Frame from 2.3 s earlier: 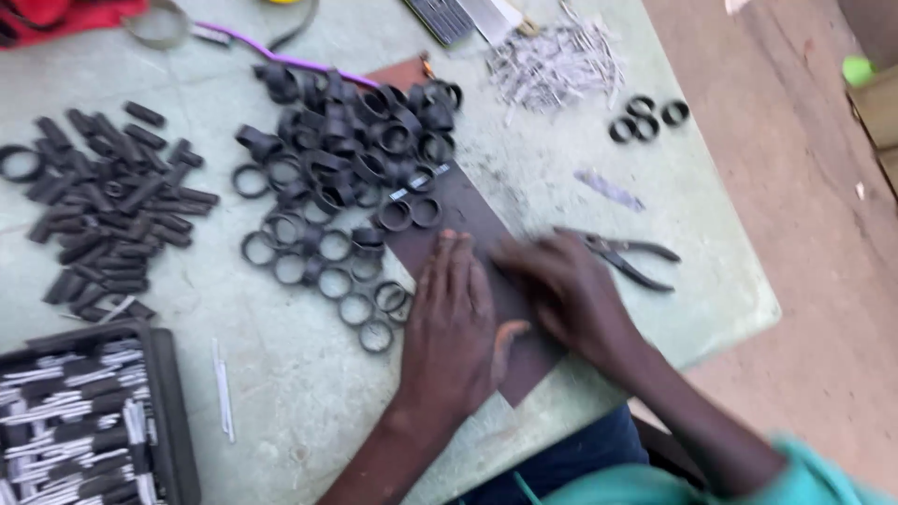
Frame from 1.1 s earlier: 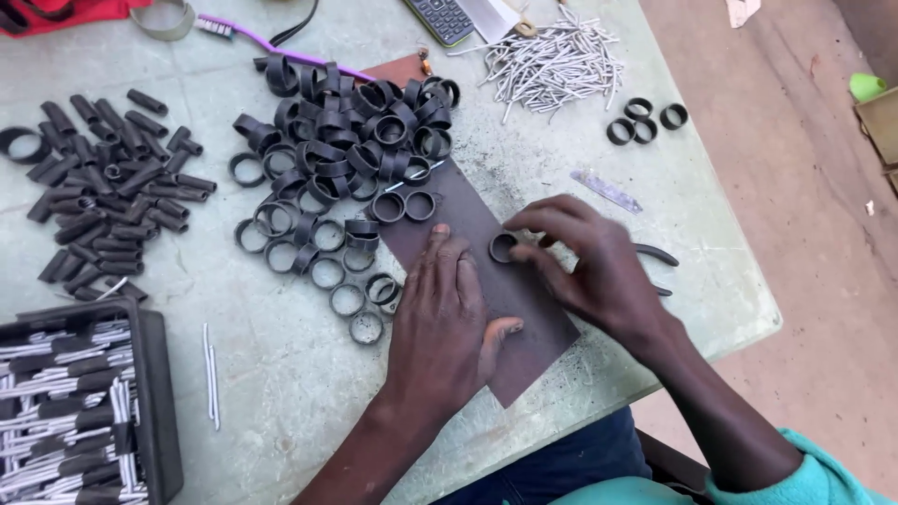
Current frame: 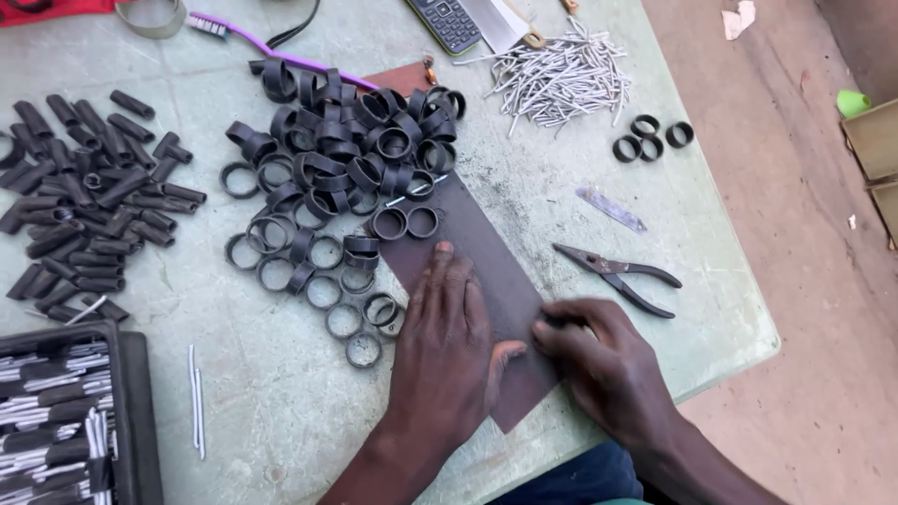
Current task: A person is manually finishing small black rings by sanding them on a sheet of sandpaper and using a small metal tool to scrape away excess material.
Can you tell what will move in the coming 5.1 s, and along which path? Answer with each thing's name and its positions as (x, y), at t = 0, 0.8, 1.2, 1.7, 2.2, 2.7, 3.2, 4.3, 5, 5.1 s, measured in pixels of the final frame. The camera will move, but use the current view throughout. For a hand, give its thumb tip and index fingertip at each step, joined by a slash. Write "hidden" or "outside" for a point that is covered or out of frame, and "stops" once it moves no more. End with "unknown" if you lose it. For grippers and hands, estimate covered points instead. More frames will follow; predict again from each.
small black ring: (547, 334) (509, 280) (471, 229) (501, 253) (543, 283) (561, 286) (534, 318) (543, 328) (479, 246) (451, 204)
right hand: (556, 345)/(536, 324) (529, 294)/(522, 301) (514, 246)/(486, 247) (507, 258)/(500, 263) (547, 302)/(544, 295) (584, 294)/(559, 254) (536, 338)/(525, 328) (574, 350)/(541, 350) (500, 260)/(478, 235) (449, 217)/(466, 229)

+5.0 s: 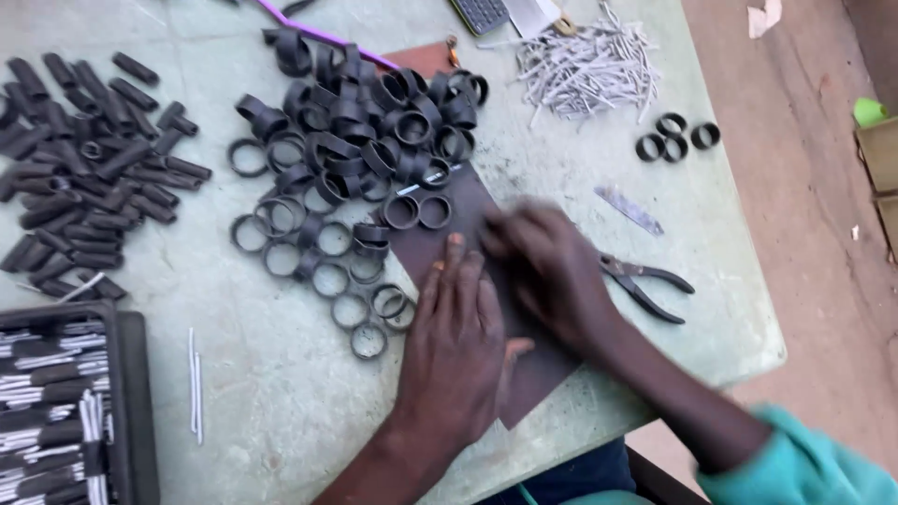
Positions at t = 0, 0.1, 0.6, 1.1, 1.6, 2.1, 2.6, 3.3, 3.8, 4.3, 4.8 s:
small black ring: (490, 236) (465, 190) (461, 183) (476, 203) (463, 195) (469, 202) (504, 259) (513, 257) (511, 269) hidden hidden
left hand: (533, 337)/(484, 268) (532, 338)/(481, 263) (534, 340)/(483, 268) (534, 340)/(486, 275) (528, 335)/(476, 274) (527, 331)/(476, 267) (526, 338)/(475, 273) (528, 345)/(487, 268) (523, 348)/(482, 266) stops
right hand: (510, 252)/(489, 224) (461, 203)/(478, 217) (459, 194)/(477, 210) (488, 220)/(486, 228) (472, 208)/(479, 221) (476, 213)/(480, 229) (532, 266)/(504, 263) (530, 279)/(530, 262) (521, 267)/(528, 264) (493, 256)/(505, 239) (483, 227)/(494, 219)

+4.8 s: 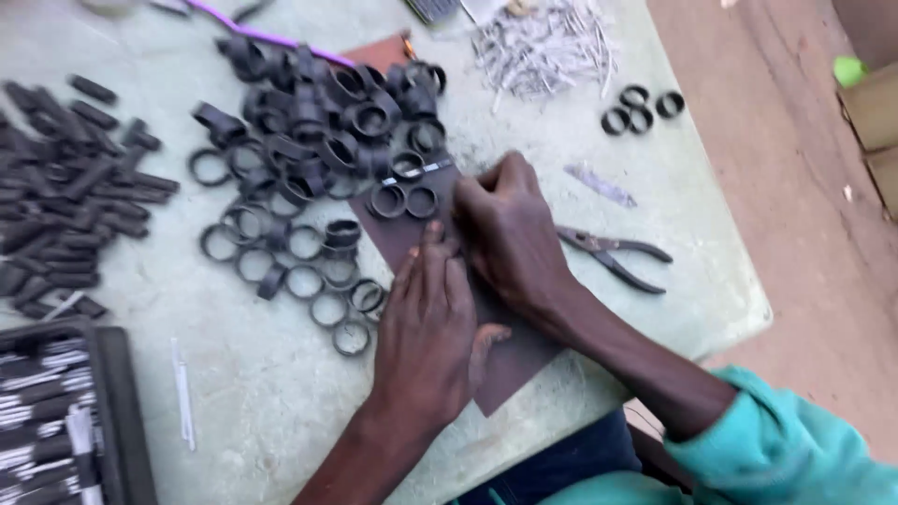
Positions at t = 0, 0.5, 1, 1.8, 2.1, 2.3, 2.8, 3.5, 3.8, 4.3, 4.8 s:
small black ring: hidden hidden (498, 253) (521, 304) (487, 243) (496, 249) (482, 256) (472, 238) (467, 229) (479, 231) (467, 222)
right hand: (462, 216)/(471, 207) (451, 166)/(467, 184) (490, 277)/(493, 245) (564, 326)/(526, 322) (505, 245)/(486, 244) (514, 260)/(503, 217) (514, 272)/(479, 236) (511, 288)/(524, 307) (488, 234)/(474, 245) (491, 224)/(475, 218) (472, 213)/(482, 237)

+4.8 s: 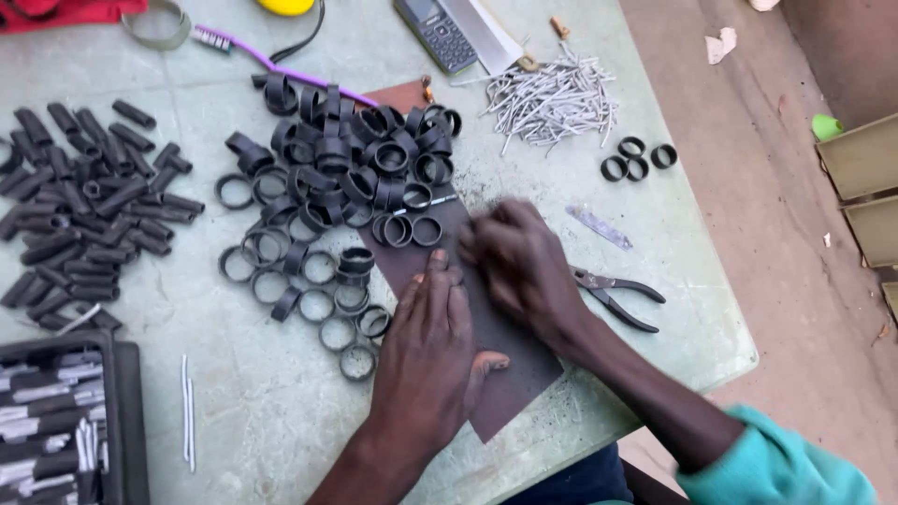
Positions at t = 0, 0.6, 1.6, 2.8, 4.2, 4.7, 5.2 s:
small black ring: (470, 244) (529, 344) (490, 273) (490, 273) (490, 273) (497, 283) (508, 312)
right hand: (475, 236)/(484, 259) (525, 352)/(523, 347) (574, 152)/(561, 67) (518, 318)/(491, 272) (529, 245)/(504, 196) (501, 301)/(493, 294) (523, 322)/(508, 325)

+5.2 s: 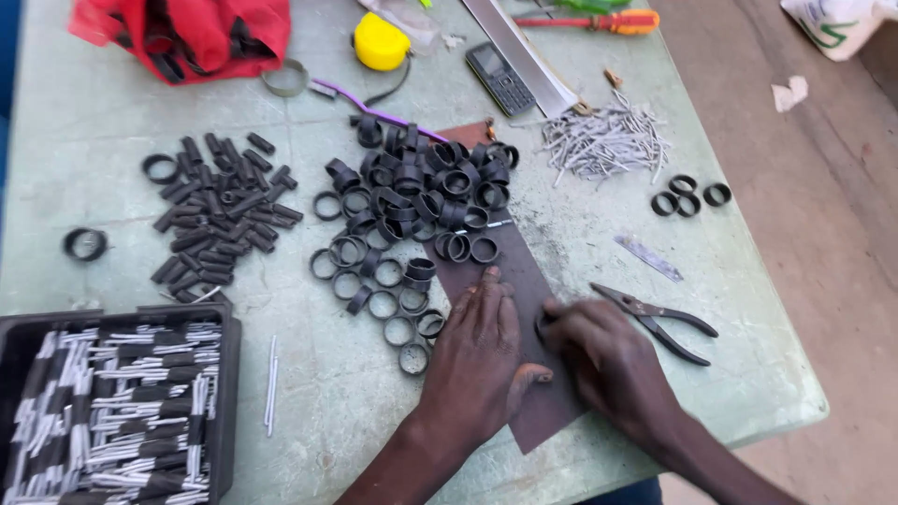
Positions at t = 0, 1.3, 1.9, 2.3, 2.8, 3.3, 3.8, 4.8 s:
small black ring: (549, 325) (551, 304) (572, 358) (557, 308) (537, 243) (556, 274) (557, 292) (545, 281)
small flat metal blade: (648, 257) (648, 257) (648, 257) (648, 257) (648, 257) (648, 257) (630, 249) (546, 277)
left hand: (555, 370)/(509, 292) (549, 367)/(507, 291) (551, 367)/(507, 293) (550, 367)/(512, 304) (559, 372)/(517, 302) (576, 291)/(564, 255) (567, 313)/(564, 272) (545, 282)/(561, 264)
right hand: (562, 336)/(548, 337) (542, 294)/(543, 284) (575, 375)/(560, 348) (560, 339)/(544, 316) (532, 248)/(530, 218) (609, 270)/(594, 237) (647, 265)/(651, 267) (564, 284)/(553, 288)

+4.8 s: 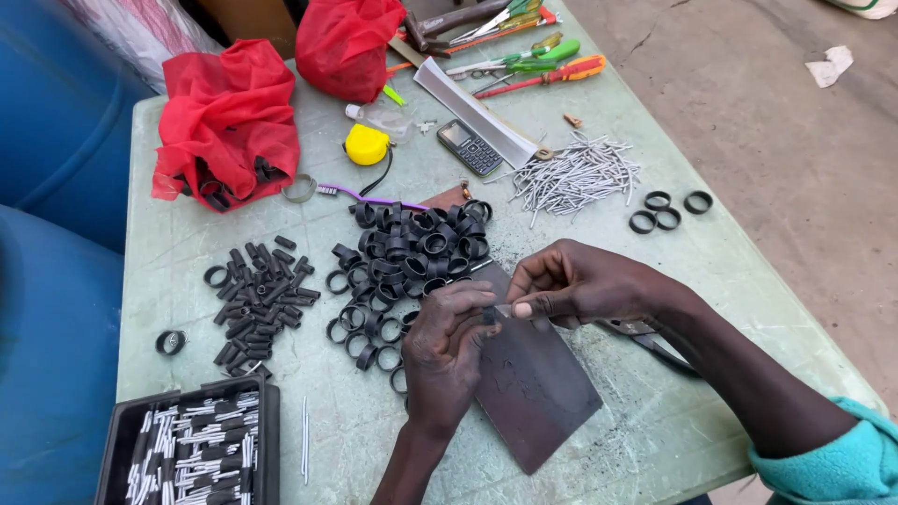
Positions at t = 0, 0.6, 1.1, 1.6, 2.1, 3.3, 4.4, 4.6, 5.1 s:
small flat metal blade: (509, 310) (505, 328) (503, 322) (507, 313) (504, 314) (501, 307) (497, 317) stops
left hand: (488, 315)/(493, 298) (489, 307)/(489, 295) (495, 317)/(488, 291) (495, 319)/(489, 292) (496, 313)/(495, 302) (494, 319)/(477, 283) (496, 322)/(487, 288) (494, 315)/(483, 284) (481, 307)/(492, 310)
right hand: (514, 314)/(511, 318) (516, 324)/(509, 330) (508, 319)/(508, 323) (507, 309)/(503, 309) (509, 310)/(504, 309) (503, 300)/(498, 302) (498, 308)/(496, 311) stops

